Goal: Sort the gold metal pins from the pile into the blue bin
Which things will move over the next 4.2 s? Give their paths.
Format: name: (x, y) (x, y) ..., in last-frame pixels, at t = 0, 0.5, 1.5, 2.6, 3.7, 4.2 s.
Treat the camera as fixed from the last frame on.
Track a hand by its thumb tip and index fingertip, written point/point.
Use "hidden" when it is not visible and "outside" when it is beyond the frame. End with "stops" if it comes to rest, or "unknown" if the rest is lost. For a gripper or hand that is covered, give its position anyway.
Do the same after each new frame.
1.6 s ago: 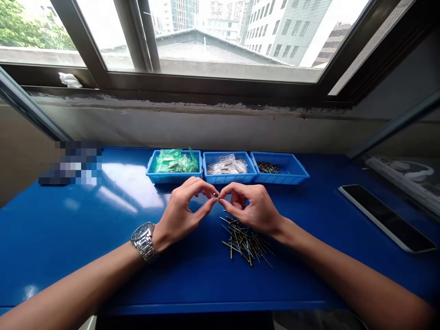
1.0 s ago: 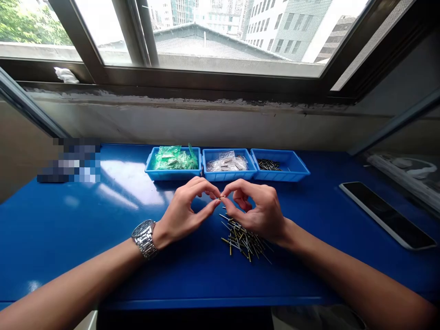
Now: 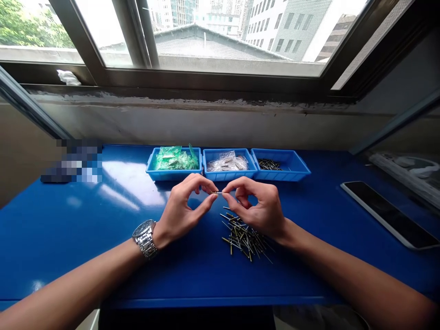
right hand: (224, 197)/(225, 195) (224, 200)/(226, 198) (222, 202)/(222, 199) (224, 198)/(223, 197) (218, 203)/(217, 199) (224, 198)/(224, 196)

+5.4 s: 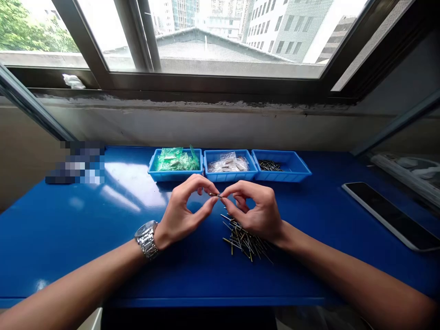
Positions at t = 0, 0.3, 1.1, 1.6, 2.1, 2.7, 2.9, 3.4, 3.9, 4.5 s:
gold-tipped metal pin: hidden hidden hidden (233, 210) (233, 210) (229, 214) (229, 212) (227, 206) (224, 198) (220, 197)
right hand: (223, 201)/(223, 198) (226, 201)/(225, 199) (221, 200)/(220, 199) (278, 154)/(279, 155) (240, 211)/(240, 208) (230, 210)/(229, 209) (233, 203)/(232, 201) (233, 199)/(237, 199) (231, 200)/(233, 200) (225, 203)/(227, 202)

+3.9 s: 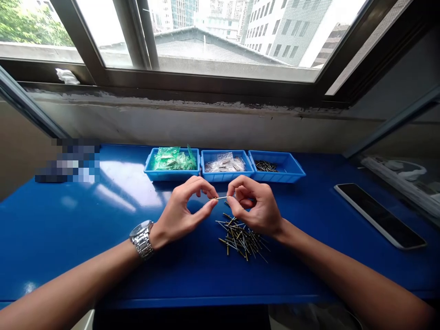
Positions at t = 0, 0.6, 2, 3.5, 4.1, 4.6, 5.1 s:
right hand: (227, 200)/(230, 199) (222, 203)/(224, 202) (222, 200)/(225, 199) (221, 205)/(222, 203) (216, 206)/(217, 202) (221, 201)/(224, 199) (218, 204)/(218, 202)

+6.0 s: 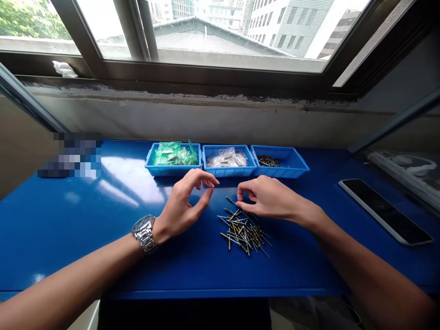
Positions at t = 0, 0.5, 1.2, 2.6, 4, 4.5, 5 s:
gold-tipped metal pin: (232, 201) (228, 196) (221, 194) (218, 193) (220, 192) (222, 197) (217, 193)
left hand: (212, 189)/(218, 185) (213, 189)/(218, 184) (219, 196)/(220, 194) (219, 194)/(219, 192) (217, 195)/(217, 193) (222, 198)/(223, 196) (219, 195)/(219, 194)
right hand: (238, 204)/(242, 204) (236, 199)/(238, 201) (225, 201)/(225, 195) (222, 200)/(222, 196) (224, 197)/(225, 195) (222, 202)/(226, 197) (221, 201)/(222, 198)

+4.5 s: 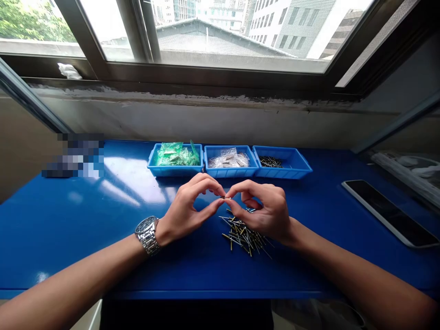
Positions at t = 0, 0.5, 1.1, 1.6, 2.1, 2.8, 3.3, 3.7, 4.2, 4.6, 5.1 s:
gold-tipped metal pin: (225, 198) (219, 194) (226, 201) (231, 179) hidden hidden hidden hidden hidden hidden hidden
gold-tipped metal pin: hidden hidden hidden hidden (257, 215) (246, 204) (239, 196) (226, 196) (219, 191) stops
left hand: (225, 199)/(225, 197) (222, 195)/(222, 195) (225, 202)/(226, 200) (216, 184)/(216, 181) (210, 177)/(212, 179) (212, 179)/(211, 183) (220, 190)/(221, 190) (228, 201)/(228, 198) (222, 195)/(224, 191) stops
right hand: (224, 202)/(229, 198) (223, 201)/(225, 198) (225, 204)/(228, 201) (238, 184)/(238, 184) (262, 165)/(265, 168) (247, 210)/(255, 213) (239, 189)/(241, 192) (230, 195)/(229, 193) (223, 200)/(222, 198) (228, 193)/(228, 192) (228, 195)/(229, 194)

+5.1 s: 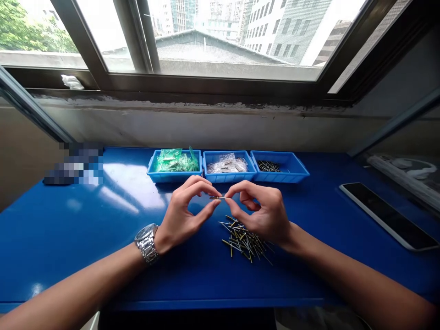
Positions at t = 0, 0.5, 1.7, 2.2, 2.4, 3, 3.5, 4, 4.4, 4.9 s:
gold-tipped metal pin: (219, 197) (219, 196) (218, 199) (223, 204) (220, 197) (265, 164) hidden hidden hidden hidden
gold-tipped metal pin: (255, 215) (255, 215) (255, 215) (255, 215) (255, 215) (255, 215) (245, 218) (236, 220) (233, 217) (224, 202)
left hand: (221, 201)/(221, 198) (220, 199)/(222, 196) (220, 200)/(222, 197) (224, 207)/(226, 205) (221, 200)/(223, 197) (214, 193)/(219, 187) (214, 195)/(220, 190) (218, 197)/(223, 195) (218, 199)/(224, 197) (223, 207)/(225, 202)
right hand: (227, 201)/(228, 200) (226, 202)/(226, 200) (223, 203)/(223, 201) (224, 208)/(225, 206) (226, 202)/(226, 201) (272, 164)/(274, 165) (242, 218)/(241, 219) (246, 220)/(244, 223) (244, 219)/(246, 222) (230, 209)/(230, 206)

